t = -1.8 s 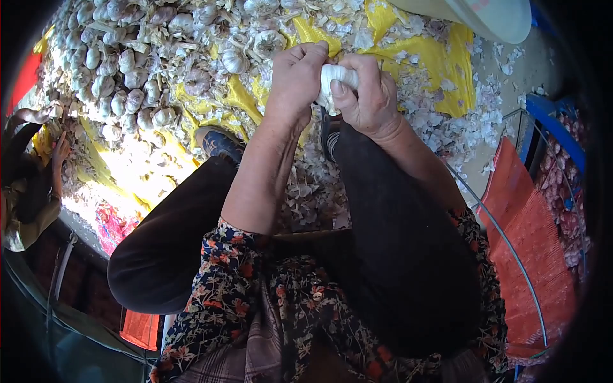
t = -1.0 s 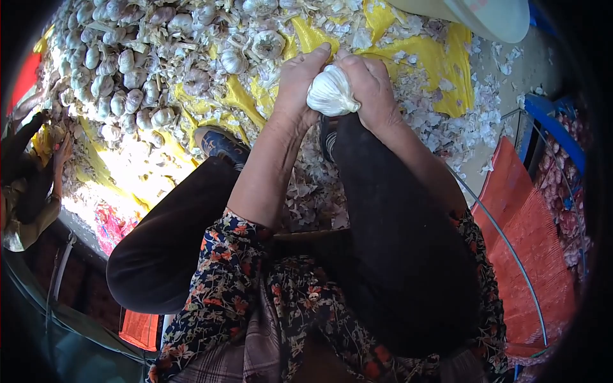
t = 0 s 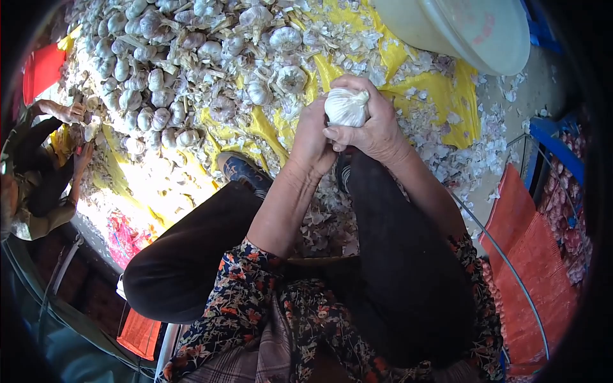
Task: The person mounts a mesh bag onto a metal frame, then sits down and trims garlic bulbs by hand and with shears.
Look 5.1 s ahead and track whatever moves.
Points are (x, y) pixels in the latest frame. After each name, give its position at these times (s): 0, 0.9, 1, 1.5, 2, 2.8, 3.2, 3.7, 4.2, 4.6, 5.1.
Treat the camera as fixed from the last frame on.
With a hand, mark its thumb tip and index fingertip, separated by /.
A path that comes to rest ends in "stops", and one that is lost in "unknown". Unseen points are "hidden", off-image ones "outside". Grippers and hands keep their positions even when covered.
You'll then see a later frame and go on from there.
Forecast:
orange-handled shears: hidden outside outside outside (341, 10) (353, 41) (343, 51) (377, 47) stops
garlic bulb: hidden outside outside outside outside outside (282, 7) (287, 33) (326, 52) (347, 65) (328, 82)
left hand: (329, 93)/(344, 94) (285, 50)/(273, 35) (289, 68)/(274, 51) (285, 7)/outside (334, 75)/(325, 69) outside (297, 9)/outside (270, 19)/(290, 12) (285, 31)/(313, 44) (345, 61)/(336, 57) (304, 58)/(332, 65)
right hand: (323, 138)/(334, 87) outside outside outside (332, 30)/(312, 30) (354, 63)/(364, 43) (338, 70)/(353, 52) (377, 59)/(399, 53) (319, 50)/(337, 55) (379, 48)/(357, 74) (351, 68)/(357, 71)

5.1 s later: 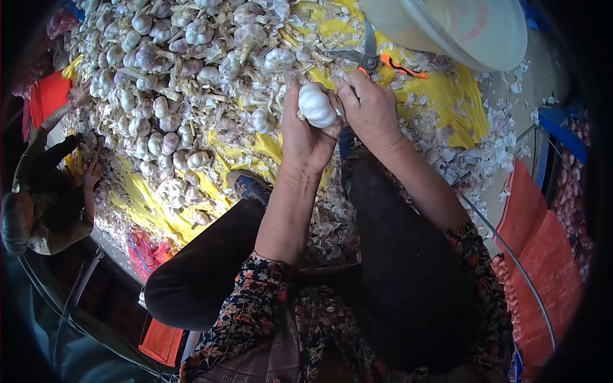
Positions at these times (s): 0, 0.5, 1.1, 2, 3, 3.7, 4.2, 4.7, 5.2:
orange-handled shears: (370, 61) (370, 61) (370, 61) (390, 76) (352, 64) stops
garlic bulb: (317, 104) (338, 107) (470, 52) hidden hidden hidden hidden hidden hidden
garlic bulb: (279, 60) (279, 60) (279, 60) (275, 66) (311, 78) (321, 102) (310, 101) (326, 107) (344, 80)
left hand: (292, 82)/(319, 87) (326, 96)/(346, 91) (332, 88)/(322, 100) (287, 72)/(275, 52) (283, 62)/(303, 58) (298, 74)/(314, 72) (285, 75)/(298, 77) (314, 81)/(325, 80) (347, 110)/(336, 113)
right hand: (339, 86)/(346, 88) (340, 89)/(335, 75) (435, 40)/(471, 27) (390, 95)/(405, 73) (299, 97)/(312, 64) (317, 79)/(326, 89) (309, 121)/(320, 85) (303, 122)/(319, 78) (357, 63)/(333, 70)

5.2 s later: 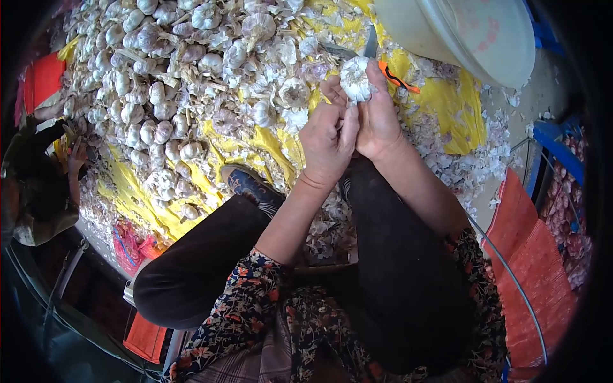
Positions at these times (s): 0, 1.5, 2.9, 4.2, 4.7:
orange-handled shears: (370, 60) (370, 60) (355, 105) (356, 71) (356, 71)
garlic bulb: (293, 93) (293, 92) (298, 81) (320, 115) (319, 122)
left hand: (360, 109)/(348, 111) (305, 99)/(279, 96) (312, 89)/(303, 76) (284, 71)/(315, 92) (261, 76)/(309, 99)
right hand: (373, 64)/(347, 67) (361, 92)/(386, 59) (361, 119)/(365, 98) (325, 95)/(327, 92) (327, 93)/(332, 99)

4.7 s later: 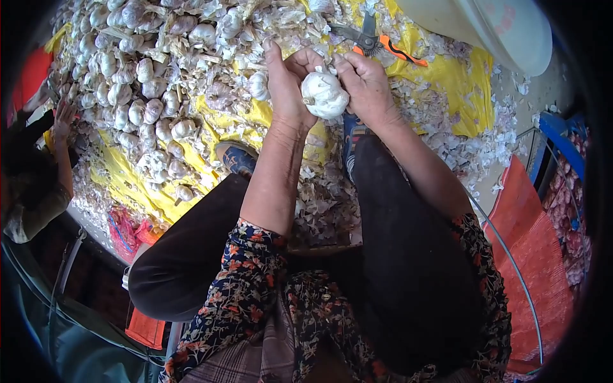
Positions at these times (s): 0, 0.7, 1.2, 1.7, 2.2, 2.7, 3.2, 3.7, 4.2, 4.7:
orange-handled shears: (367, 41) (367, 41) (367, 41) (367, 41) (372, 42) (363, 91) (358, 82) (367, 38) stops
garlic bulb: (325, 94) (314, 88) (334, 76) hidden hidden hidden hidden hidden hidden hidden
garlic bulb: (260, 85) (260, 85) (260, 85) (260, 85) (266, 77) (273, 74) (286, 69) (309, 70) (345, 91) (340, 81)
left hand: (260, 43)/(315, 68) (308, 71)/(324, 62) (310, 55)/(325, 54) (273, 93)/(253, 77) (253, 73)/(269, 75) (285, 64)/(281, 63) (300, 69)/(290, 54) (280, 51)/(304, 64) (316, 52)/(334, 74) (309, 54)/(328, 67)
right hand: (334, 62)/(339, 69) (332, 105)/(331, 63) (321, 91)/(334, 49) (428, 27)/(457, 8) (371, 66)/(389, 33) (371, 116)/(369, 81) (354, 104)/(356, 78) (314, 81)/(316, 52) (344, 50)/(340, 43) (343, 59)/(344, 70)

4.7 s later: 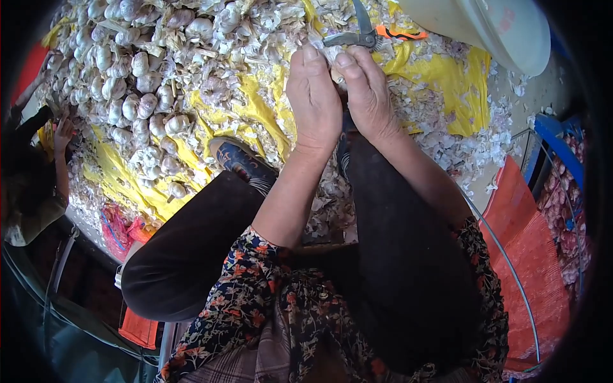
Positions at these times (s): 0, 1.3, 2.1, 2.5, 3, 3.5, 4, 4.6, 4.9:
orange-handled shears: (368, 37) (368, 37) (368, 37) (368, 37) (368, 37) (369, 67) (342, 63) (369, 33) (369, 33)
garlic bulb: (339, 75) (334, 71) (382, 57) hidden hidden hidden hidden hidden hidden
garlic bulb: (228, 17) (228, 17) (228, 17) (227, 15) (271, 35) (263, 45) (273, 49) (306, 49) (314, 63)
left hand: (308, 48)/(326, 62) (320, 48)/(342, 54) (291, 114)/(281, 100) (223, 24)/(209, 11) (261, 42)/(270, 34) (275, 35)/(276, 41) (287, 48)/(274, 62) (296, 39)/(304, 34) (278, 31)/(310, 48)
right hand: (343, 53)/(342, 65) (335, 71)/(343, 37) (406, 39)/(370, 31) (456, 19)/outside (370, 62)/(388, 18) (371, 93)/(386, 63) (356, 85)/(357, 50) (321, 48)/(328, 22) (313, 67)/(313, 42)

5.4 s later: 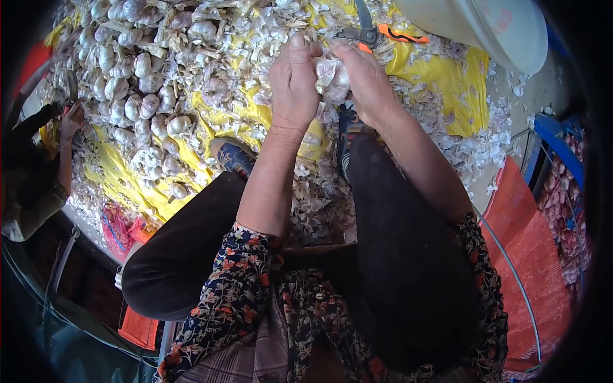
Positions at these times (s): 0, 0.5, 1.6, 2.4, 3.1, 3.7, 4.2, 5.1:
orange-handled shears: (369, 35) (369, 35) (369, 35) (369, 35) (369, 35) (369, 35) (369, 35) (329, 57)
garlic bulb: (331, 79) (336, 90) (323, 73) (269, 76) (259, 76) outside hidden hidden
garlic bulb: outside outside outside outside outside outside outside (260, 24)
left hand: (295, 37)/(318, 55) (290, 39)/(320, 66) (297, 54)/(308, 59) (247, 59)/(271, 58) (273, 44)/(291, 44) (335, 62)/(329, 76) outside (263, 26)/(249, 24)
right hand: (337, 38)/(326, 63) (327, 71)/(328, 93) (321, 72)/(331, 70) (303, 97)/(309, 41) (266, 97)/(265, 43) outside (371, 52)/(388, 11) (337, 77)/(341, 51)

